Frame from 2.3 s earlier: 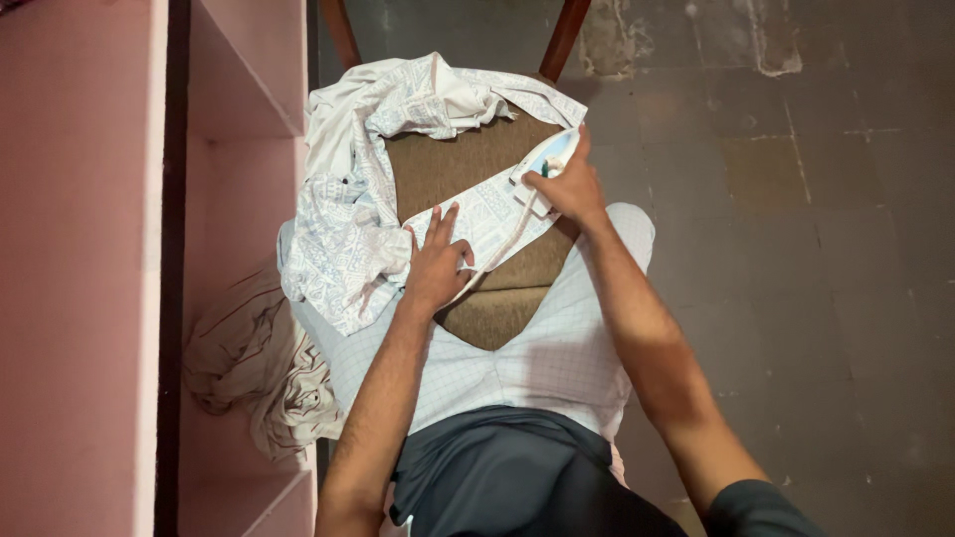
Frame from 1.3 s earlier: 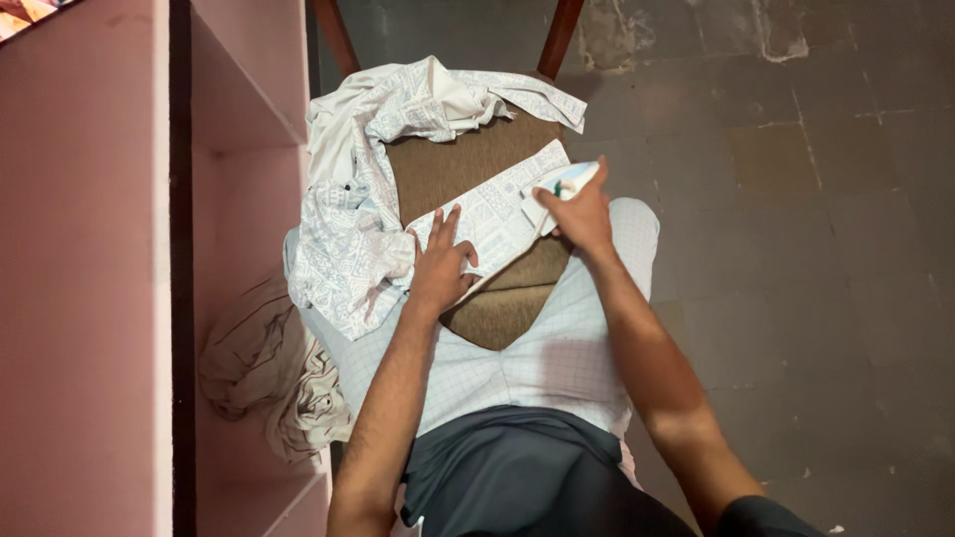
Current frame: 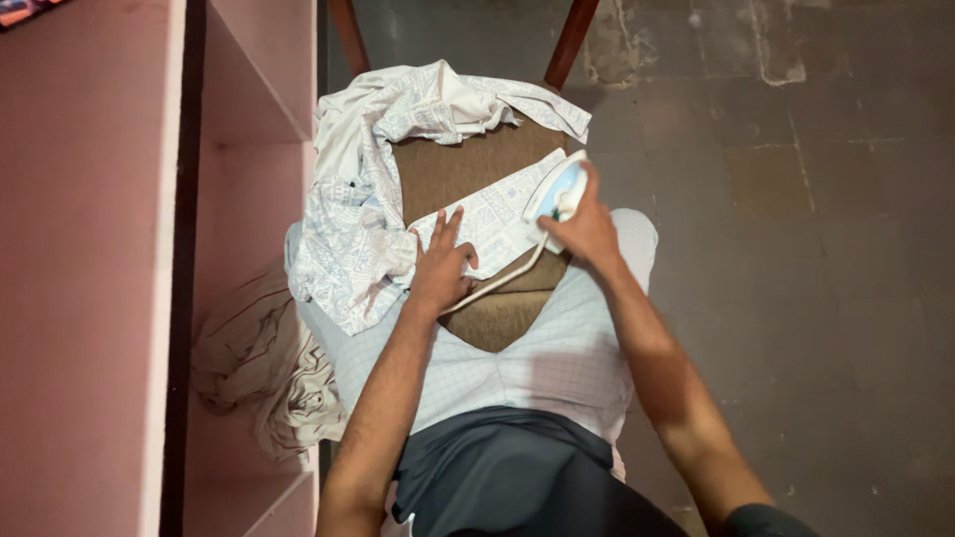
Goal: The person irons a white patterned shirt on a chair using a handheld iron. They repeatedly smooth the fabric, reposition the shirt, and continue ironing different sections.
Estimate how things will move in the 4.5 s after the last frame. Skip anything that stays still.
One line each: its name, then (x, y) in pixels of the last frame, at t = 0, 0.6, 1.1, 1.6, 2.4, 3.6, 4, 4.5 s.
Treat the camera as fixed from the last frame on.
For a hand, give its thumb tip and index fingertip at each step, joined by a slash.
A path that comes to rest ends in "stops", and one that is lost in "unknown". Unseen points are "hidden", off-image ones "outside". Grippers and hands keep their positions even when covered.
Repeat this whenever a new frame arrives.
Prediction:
white and blue iron: (557, 194) (522, 203) (519, 214) (491, 208) (490, 230) (497, 240) (490, 188) (507, 238)
left hand: (469, 283)/(470, 268) (469, 283)/(469, 267) (463, 284)/(467, 269) (466, 280)/(465, 260) (491, 277)/(460, 215) (467, 288)/(440, 209) stops
right hand: (542, 223)/(586, 161) (507, 235)/(553, 166) (517, 260)/(543, 182) (485, 257)/(511, 178) (497, 280)/(512, 212) (504, 288)/(513, 221) (488, 237)/(507, 160) (490, 290)/(538, 212)

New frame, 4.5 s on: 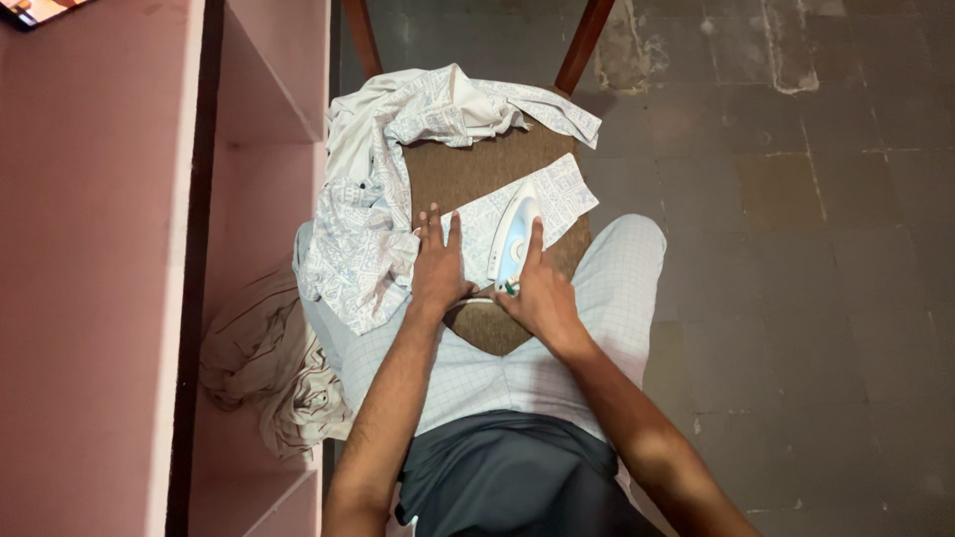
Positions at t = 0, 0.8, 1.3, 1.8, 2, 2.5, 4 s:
white and blue iron: (515, 242) (538, 212) (502, 228) (506, 235) (500, 265) (505, 187) (522, 247)
right hand: (497, 293)/(546, 217) (517, 258)/(573, 181) (515, 278)/(541, 203) (520, 286)/(540, 246) (515, 313)/(536, 258) (512, 232)/(531, 171) (503, 297)/(544, 233)

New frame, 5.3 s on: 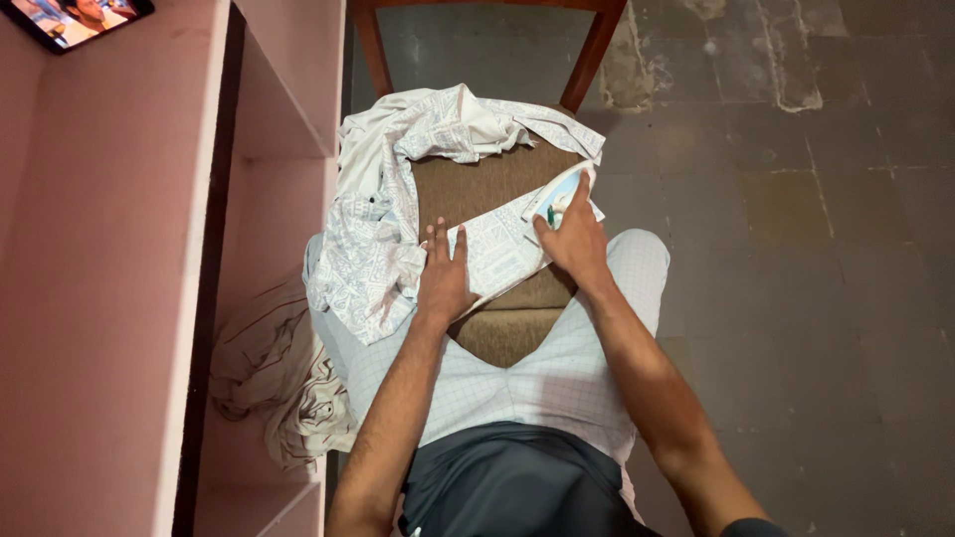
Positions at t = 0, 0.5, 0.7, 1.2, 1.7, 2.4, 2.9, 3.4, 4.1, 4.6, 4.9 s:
white and blue iron: (561, 197) (543, 263) (550, 223) (537, 248) (539, 185) (535, 242) (548, 180) (544, 247) (548, 232) (559, 197) (564, 206)
left hand: (479, 299)/(459, 225) (481, 303)/(459, 227) (482, 301)/(459, 226) (501, 229)/(497, 210) (689, 443)/(691, 365) (760, 482)/(735, 404) (664, 335)/(640, 304) (482, 266)/(476, 235) (479, 292)/(470, 232) (490, 291)/(467, 226) (480, 305)/(474, 225)
right hand: (536, 223)/(590, 172) (526, 301)/(569, 240) (535, 259)/(581, 199) (523, 287)/(565, 225) (521, 221)/(562, 161) (519, 277)/(561, 214) (530, 217)/(573, 155) (529, 282)/(572, 218) (538, 269)/(578, 203) (545, 230)/(588, 171) (553, 240)/(594, 183)

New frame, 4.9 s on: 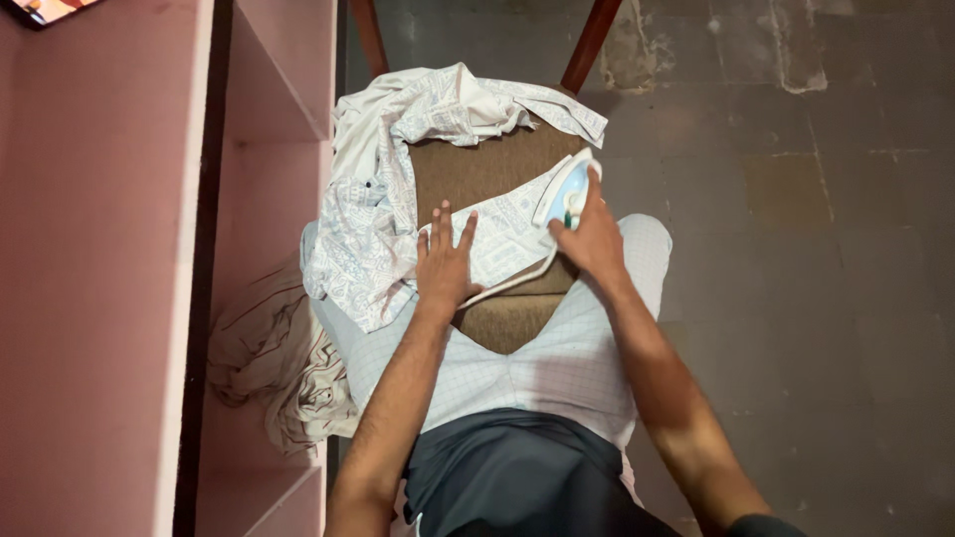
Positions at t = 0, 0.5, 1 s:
white and blue iron: (566, 191) (525, 217) (523, 226)
left hand: (480, 293)/(473, 212) (449, 280)/(473, 227) (484, 299)/(469, 284)
right hand: (554, 227)/(597, 167) (524, 269)/(537, 191) (530, 271)/(547, 207)

